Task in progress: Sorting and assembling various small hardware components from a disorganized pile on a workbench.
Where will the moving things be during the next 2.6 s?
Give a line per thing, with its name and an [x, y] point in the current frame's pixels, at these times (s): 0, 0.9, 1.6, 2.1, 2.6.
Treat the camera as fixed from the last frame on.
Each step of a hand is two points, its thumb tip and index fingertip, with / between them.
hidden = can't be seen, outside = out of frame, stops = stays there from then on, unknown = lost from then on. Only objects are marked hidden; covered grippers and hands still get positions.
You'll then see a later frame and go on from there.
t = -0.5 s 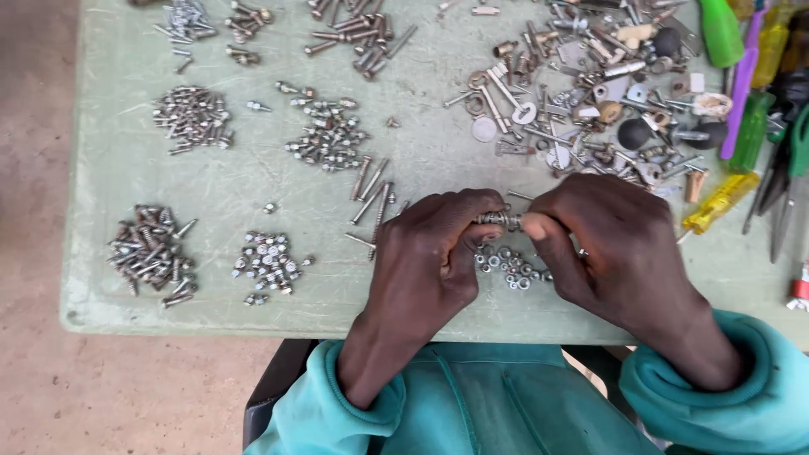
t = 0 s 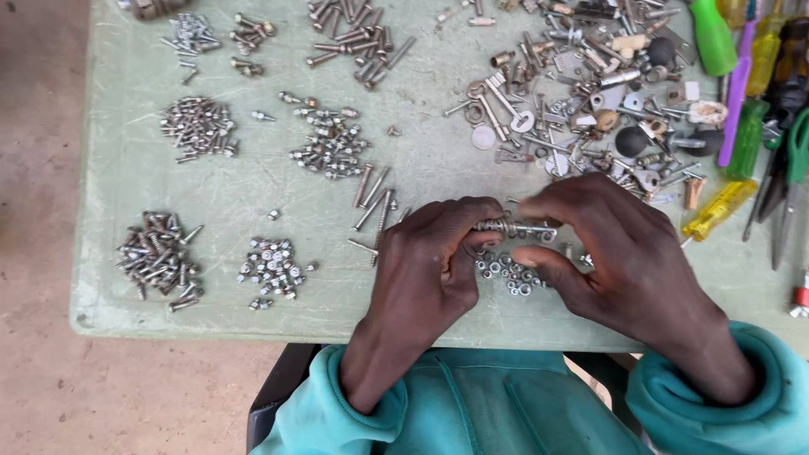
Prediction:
right hand: [516, 255]/[528, 209] [530, 231]/[540, 244] [525, 242]/[532, 228] [536, 241]/[539, 225] [530, 237]/[538, 242]

